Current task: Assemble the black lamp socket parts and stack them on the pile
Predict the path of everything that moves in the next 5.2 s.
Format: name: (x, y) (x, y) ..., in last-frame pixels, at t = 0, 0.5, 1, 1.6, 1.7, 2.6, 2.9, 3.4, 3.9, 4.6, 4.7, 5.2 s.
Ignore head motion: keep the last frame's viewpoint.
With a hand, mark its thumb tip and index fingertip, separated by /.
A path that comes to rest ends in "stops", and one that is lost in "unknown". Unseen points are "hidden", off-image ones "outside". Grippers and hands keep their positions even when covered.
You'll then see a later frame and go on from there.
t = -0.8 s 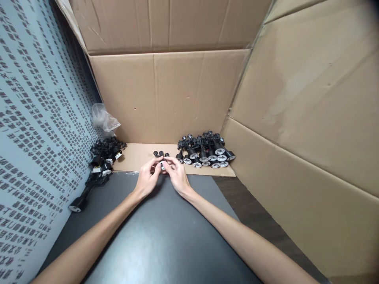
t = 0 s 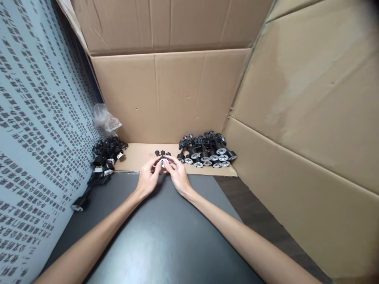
black branched lamp socket with round silver base: (164, 161) (165, 164) (165, 162) (165, 163) (165, 162) (164, 161) (163, 159) (163, 155) (205, 138) (207, 145) (207, 144) (205, 140)
black branched lamp socket with round silver base: hidden hidden hidden hidden hidden hidden hidden hidden (193, 146) (193, 146) (191, 147) (183, 151)
left hand: (162, 163)/(164, 156) (164, 165)/(165, 160) (164, 163)/(165, 157) (165, 165)/(166, 160) (165, 164)/(165, 159) (161, 162)/(163, 158) (160, 162)/(163, 157) (158, 163)/(161, 153) (156, 166)/(163, 159) (159, 169)/(167, 165) (160, 169)/(167, 165) (161, 169)/(165, 162)
right hand: (164, 162)/(163, 157) (165, 162)/(163, 160) (165, 161)/(163, 157) (165, 161)/(162, 158) (164, 162)/(161, 158) (164, 165)/(161, 155) (164, 163)/(163, 154) (161, 160)/(158, 150) (204, 141)/(200, 137) (206, 150)/(202, 145) (206, 147)/(202, 141) (202, 144)/(199, 138)

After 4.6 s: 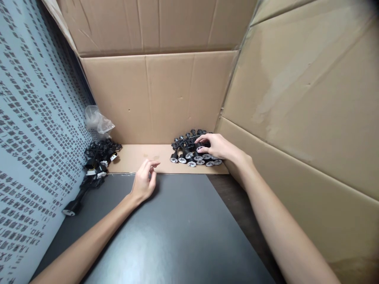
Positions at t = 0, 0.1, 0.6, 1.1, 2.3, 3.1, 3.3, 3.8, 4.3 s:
black branched lamp socket with round silver base: (200, 145) (199, 144) (196, 140) (207, 130) (223, 125) (219, 126) stops
black branched lamp socket with round silver base: (185, 147) (184, 147) (176, 151) (183, 148) hidden (204, 142) stops
left hand: (152, 170)/(160, 165) (153, 170)/(161, 166) (154, 170)/(158, 163) (168, 155)/(172, 149) unknown
right hand: (198, 150)/(195, 144) (198, 147)/(194, 141) (194, 143)/(191, 138) (204, 134)/(203, 128) (221, 129)/(220, 123) (216, 129)/(218, 122) stops

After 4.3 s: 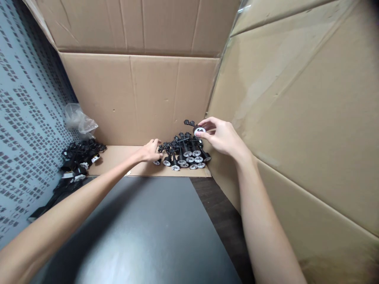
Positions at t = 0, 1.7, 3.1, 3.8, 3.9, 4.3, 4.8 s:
black branched lamp socket with round silver base: (198, 130) (167, 156) (183, 129) (184, 128) (183, 129) stops
right hand: (195, 133)/(197, 127) (167, 162)/(165, 158) (181, 132)/(182, 126) (182, 131)/(182, 125) (181, 132)/(181, 126) (181, 132)/(180, 127) (180, 134)/(179, 129)

